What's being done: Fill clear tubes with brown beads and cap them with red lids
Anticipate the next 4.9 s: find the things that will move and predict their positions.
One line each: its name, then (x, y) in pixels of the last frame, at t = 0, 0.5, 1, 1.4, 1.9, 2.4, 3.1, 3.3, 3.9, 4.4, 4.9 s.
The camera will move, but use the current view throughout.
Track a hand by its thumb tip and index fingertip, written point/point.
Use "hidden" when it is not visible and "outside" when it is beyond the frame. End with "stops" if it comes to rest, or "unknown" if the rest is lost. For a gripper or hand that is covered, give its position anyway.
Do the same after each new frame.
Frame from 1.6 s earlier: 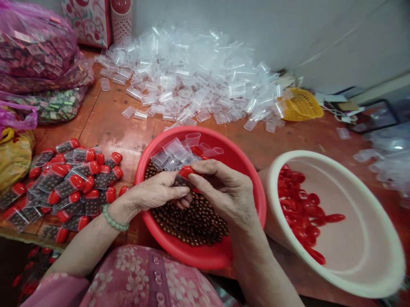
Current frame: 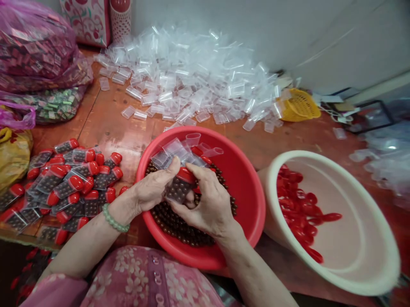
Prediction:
clear tube of brown beads: (179, 189) (176, 190) (220, 166) (171, 191) (93, 176) (114, 183) stops
red lid: (185, 175) (180, 177) (234, 154) (163, 163) (105, 169) (115, 171) stops
clear tube of brown beads: hidden hidden hidden hidden hidden hidden hidden hidden (186, 191) (181, 184) (180, 178)
red lid: hidden hidden hidden hidden (188, 186) (188, 186) (188, 186) (188, 186) hidden hidden (209, 179)
left hand: (180, 158)/(193, 192) (177, 168)/(187, 177) (164, 150)/(183, 168) (181, 173)/(174, 166) (110, 171)/(110, 166) (169, 171)/(176, 170) (172, 167)/(176, 169) (171, 167)/(177, 169) (184, 203)/(199, 176) (185, 191)/(196, 191) (192, 190)/(191, 179)
right hand: (172, 193)/(182, 165) (169, 194)/(176, 167) (194, 175)/(225, 145) (170, 195)/(175, 162) (197, 193)/(193, 190) (190, 176)/(189, 174) (173, 193)/(168, 195) (167, 202)/(160, 195) (189, 206)/(177, 185) (193, 190)/(187, 187) (213, 165)/(212, 155)

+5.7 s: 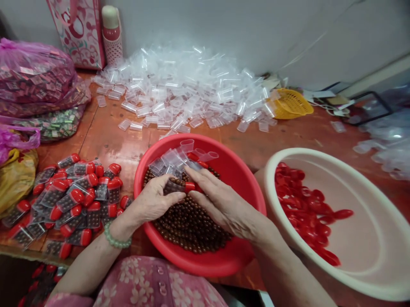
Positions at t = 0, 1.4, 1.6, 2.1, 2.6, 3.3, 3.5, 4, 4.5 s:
red lid: (190, 187) (195, 179) (197, 179) (181, 176) (201, 180) (179, 178) stops
left hand: (187, 196)/(185, 190) (178, 184)/(190, 188) (179, 183)/(190, 186) (180, 191)/(187, 191) (181, 191)/(190, 187) (190, 194)/(187, 191) (189, 193)/(185, 189) (191, 196)/(185, 192) (184, 192)/(185, 193)
right hand: (191, 189)/(180, 167) (197, 181)/(188, 173) (199, 181)/(190, 171) (182, 177)/(173, 171) (202, 182)/(194, 175) (177, 187)/(178, 175) (164, 202)/(174, 170) (169, 199)/(171, 173) (181, 183)/(180, 175)

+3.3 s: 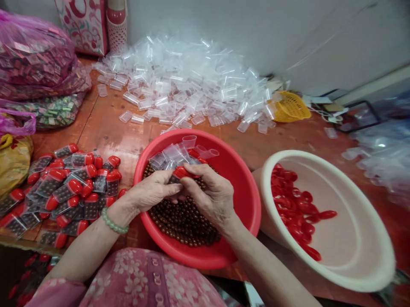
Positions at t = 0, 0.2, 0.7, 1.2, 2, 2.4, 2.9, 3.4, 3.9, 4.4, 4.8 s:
clear tube of brown beads: (176, 182) (175, 184) (177, 185) (177, 180) (177, 185) (177, 180) (177, 184) (180, 186) (174, 184) (175, 189) (174, 193)
left hand: (192, 188)/(189, 186) (192, 187)/(187, 184) (194, 190)/(187, 186) (185, 186)/(186, 187) (188, 188)/(187, 187) (185, 186)/(186, 169) (183, 192)/(191, 179) (183, 194)/(192, 187) (194, 187)/(193, 178) (197, 194)/(192, 185) (173, 171)/(187, 174)
right hand: (180, 181)/(181, 170) (165, 196)/(178, 164) (169, 193)/(175, 166) (183, 177)/(183, 169) (166, 198)/(175, 166) (181, 178)/(179, 167) (181, 184)/(181, 174) (182, 186)/(181, 178) (165, 193)/(172, 164) (167, 193)/(169, 171) (160, 201)/(167, 171)

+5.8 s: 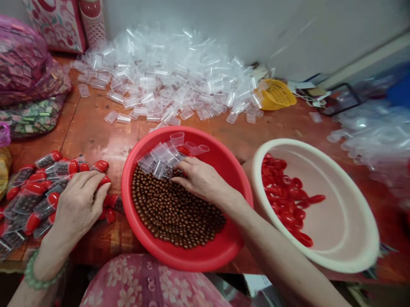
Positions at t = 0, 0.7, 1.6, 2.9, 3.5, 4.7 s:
clear tube of brown beads: (96, 191) (93, 208) stops
red lid: (105, 182) (105, 199) stops
clear tube of brown beads: hidden (163, 181) (169, 195) (167, 194) (176, 189) (166, 179)
left hand: (108, 186)/(108, 178) (144, 172)/(149, 172) (144, 172)/(150, 173) (172, 210)/(177, 176) (183, 198)/(184, 178) (174, 189)/(176, 183)
right hand: (173, 178)/(176, 173) (162, 188)/(149, 176) (169, 198)/(162, 182) (170, 208)/(157, 181) (181, 198)/(177, 178) (205, 170)/(198, 170)

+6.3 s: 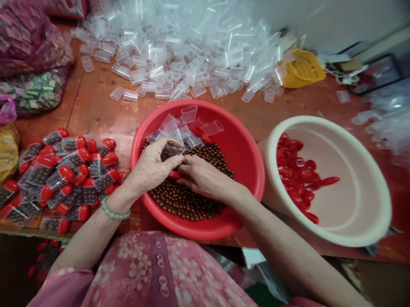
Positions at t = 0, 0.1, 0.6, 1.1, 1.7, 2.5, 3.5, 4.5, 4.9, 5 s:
clear tube of brown beads: (172, 152) (171, 152) (164, 150) (169, 155) (172, 152) (174, 158) (167, 150) (177, 150) stops
red lid: (174, 175) (182, 166) (183, 165) (186, 155) (200, 141) (177, 140) (197, 130) (201, 136) (194, 139) (191, 140)
left hand: (183, 158)/(183, 150) (183, 159)/(181, 150) (183, 156)/(172, 148) (188, 163)/(183, 152) (167, 156)/(186, 141) (184, 163)/(194, 156) (187, 159)/(188, 152) (193, 157)/(196, 151) (192, 162)/(194, 157) (192, 162)/(193, 159)
right hand: (178, 178)/(178, 179) (180, 173)/(184, 175) (186, 172)/(174, 166) (188, 158)/(190, 150) (201, 135)/(193, 128) (176, 138)/(173, 132) (197, 130)/(198, 120) (201, 141)/(205, 128) (195, 142)/(198, 128) (193, 143)/(194, 130)

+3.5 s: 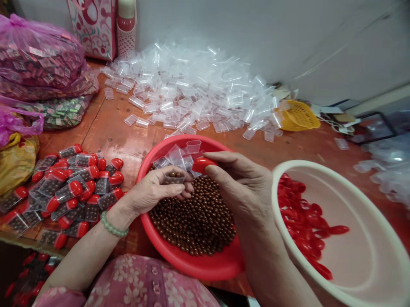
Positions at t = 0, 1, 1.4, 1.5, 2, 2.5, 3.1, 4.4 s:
clear tube of brown beads: (174, 179) (183, 179) (184, 181) (183, 182) (181, 183) (186, 184) (184, 182) (183, 180)
red lid: (203, 165) (207, 170) (200, 171) (197, 172) (190, 172) (198, 169) stops
left hand: (193, 191)/(193, 184) (198, 189)/(201, 183) (197, 193)/(199, 188) (196, 193)/(197, 190) (191, 200)/(196, 188) (183, 198)/(195, 186) (186, 199)/(191, 188) (188, 195)/(188, 187)
right hand: (203, 167)/(204, 158) (206, 176)/(210, 165) (200, 176)/(204, 165) (198, 176)/(201, 166) (194, 176)/(194, 165) (198, 172)/(198, 162) (201, 172)/(199, 163) (202, 174)/(197, 167)

